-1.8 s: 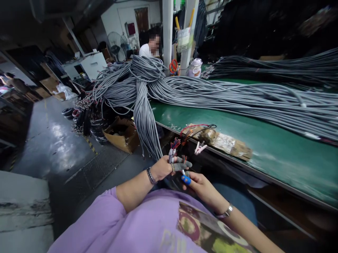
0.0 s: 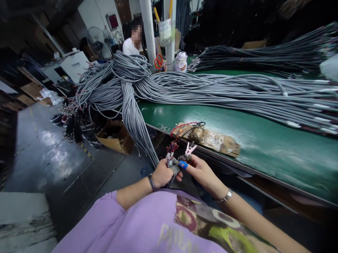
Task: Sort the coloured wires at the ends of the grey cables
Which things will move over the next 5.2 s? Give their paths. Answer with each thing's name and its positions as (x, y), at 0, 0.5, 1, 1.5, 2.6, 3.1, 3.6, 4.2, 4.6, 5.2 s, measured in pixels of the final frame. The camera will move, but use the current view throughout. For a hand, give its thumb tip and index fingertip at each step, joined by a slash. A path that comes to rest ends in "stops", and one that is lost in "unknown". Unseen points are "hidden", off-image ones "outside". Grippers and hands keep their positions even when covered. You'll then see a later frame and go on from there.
single grey cable with coloured wire ends: (177, 167) (177, 168) (176, 167) (175, 166) (178, 167) (182, 163) (183, 164) (183, 169) (182, 164) (183, 164)
left hand: (187, 166)/(180, 169) (185, 164)/(180, 169) (183, 162)/(178, 168) (181, 160)/(177, 166) (182, 164)/(177, 168) (189, 158)/(183, 164) (191, 160)/(184, 165) (190, 164)/(183, 169) (189, 159)/(183, 165) (189, 159)/(183, 165)
right hand: (180, 162)/(182, 162) (182, 160)/(184, 165) (181, 159)/(185, 165) (182, 165)/(186, 168) (192, 151)/(188, 155) (194, 141)/(186, 148) (193, 141)/(186, 147) (194, 144)/(187, 148) (194, 143)/(188, 150) (196, 143)/(184, 151)

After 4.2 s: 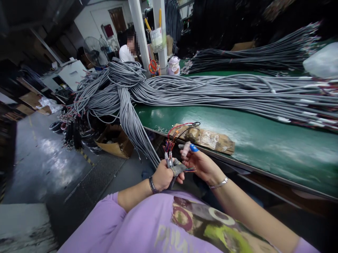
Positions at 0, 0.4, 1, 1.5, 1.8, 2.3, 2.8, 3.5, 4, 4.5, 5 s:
left hand: (187, 163)/(181, 169) (186, 159)/(180, 165) (186, 159)/(181, 165) (186, 159)/(182, 166) (183, 163)/(178, 168) (184, 160)/(179, 165) (186, 159)/(181, 166) (183, 158)/(179, 163) (185, 157)/(181, 164) (189, 169)/(182, 173) (185, 165)/(181, 171)
right hand: (190, 144)/(184, 149) (189, 143)/(185, 150) (192, 143)/(181, 151) (192, 141)/(184, 147) (192, 142)/(184, 148) (193, 144)/(186, 152) (192, 142)/(184, 147) (189, 143)/(185, 149) (191, 143)/(180, 149) (184, 164)/(186, 165) (185, 163)/(184, 165)

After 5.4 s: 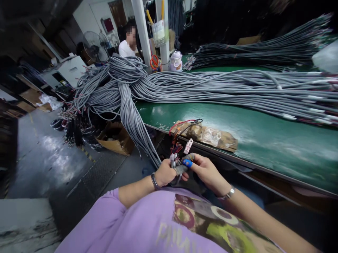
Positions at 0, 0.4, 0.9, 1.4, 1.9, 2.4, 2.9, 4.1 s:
bunch of grey cables with coloured wire ends: (173, 159) (166, 157) (168, 158) (166, 158) (168, 150) (170, 150) (170, 148) (169, 153)
single grey cable with coloured wire ends: (182, 168) (177, 165) (177, 166) (176, 166) (180, 161) stops
left hand: (189, 166)/(185, 171) (181, 159)/(180, 166) (184, 163)/(182, 169) (183, 162)/(181, 168) (186, 158)/(184, 163) stops
right hand: (183, 161)/(186, 164) (180, 158)/(185, 162) (178, 159)/(180, 162) (181, 160)/(181, 161) (189, 144)/(186, 151) (192, 139)/(186, 148) (193, 141)/(189, 150) (192, 140)/(185, 145)

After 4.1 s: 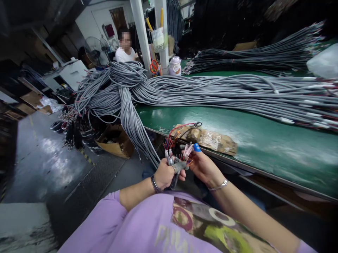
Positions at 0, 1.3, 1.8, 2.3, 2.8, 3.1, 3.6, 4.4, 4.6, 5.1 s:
bunch of grey cables with coloured wire ends: (169, 157) (171, 156) (168, 160) (172, 163) (171, 162) (172, 162) (166, 156) (169, 159) (172, 164) (170, 159)
right hand: (192, 144)/(185, 149) (193, 144)/(185, 150) (190, 145)/(186, 148) (183, 163)/(185, 165) (183, 164)/(186, 166) (182, 165)/(184, 167) (191, 148)/(188, 155) (194, 151)/(184, 158) (184, 164)/(185, 168) (187, 167)/(186, 166)

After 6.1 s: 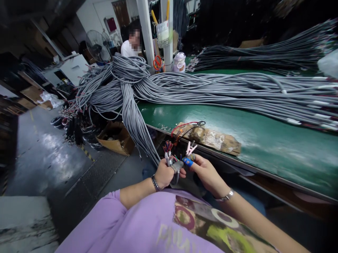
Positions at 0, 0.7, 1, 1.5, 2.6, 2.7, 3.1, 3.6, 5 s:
left hand: (184, 161)/(182, 167) (185, 161)/(181, 168) (187, 163)/(182, 168) (184, 160)/(181, 164) (191, 164)/(187, 168) (189, 162)/(186, 166) (189, 157)/(187, 163) (188, 160)/(184, 165) (191, 167)/(187, 172)
right hand: (184, 159)/(187, 163) (183, 160)/(187, 164) (182, 160)/(185, 163) (195, 154)/(189, 158) (196, 143)/(189, 148) (195, 144)/(189, 148) (196, 142)/(183, 151) (197, 141)/(188, 147) (185, 163)/(186, 166)

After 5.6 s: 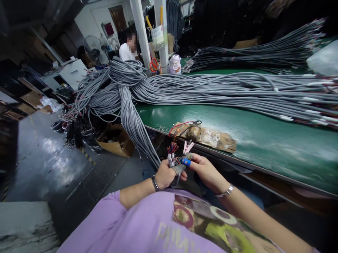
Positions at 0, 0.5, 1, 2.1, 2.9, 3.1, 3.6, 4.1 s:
bunch of grey cables with coloured wire ends: (171, 159) (166, 156) (170, 153) (167, 154) (168, 157) (173, 162) (164, 165) (154, 169)
single grey cable with coloured wire ends: (180, 167) (178, 163) (182, 161) (178, 161) (175, 163) (178, 169) (172, 173) (181, 175)
left hand: (188, 164)/(186, 169) (184, 159)/(183, 165) (189, 158)/(186, 163) (184, 155)/(183, 160) (182, 158)/(183, 158) (188, 167)/(187, 161) unknown
right hand: (183, 161)/(184, 163) (193, 151)/(189, 156) (192, 139)/(185, 148) (190, 140)/(186, 145) (204, 156)/(204, 158) (203, 163)/(202, 164) (178, 179)/(175, 169) (181, 173)/(181, 172)

